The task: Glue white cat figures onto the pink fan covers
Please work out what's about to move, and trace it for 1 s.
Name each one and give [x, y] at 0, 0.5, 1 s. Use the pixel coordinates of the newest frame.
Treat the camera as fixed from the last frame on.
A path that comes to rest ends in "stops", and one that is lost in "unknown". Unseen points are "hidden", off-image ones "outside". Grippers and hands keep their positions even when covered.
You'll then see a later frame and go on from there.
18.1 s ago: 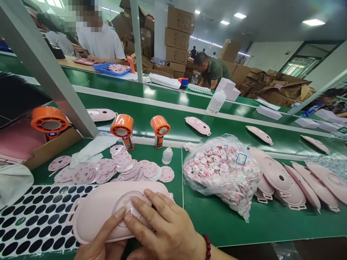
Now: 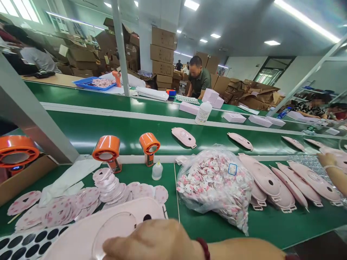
round pink patterned disc: hidden [148, 192] outside

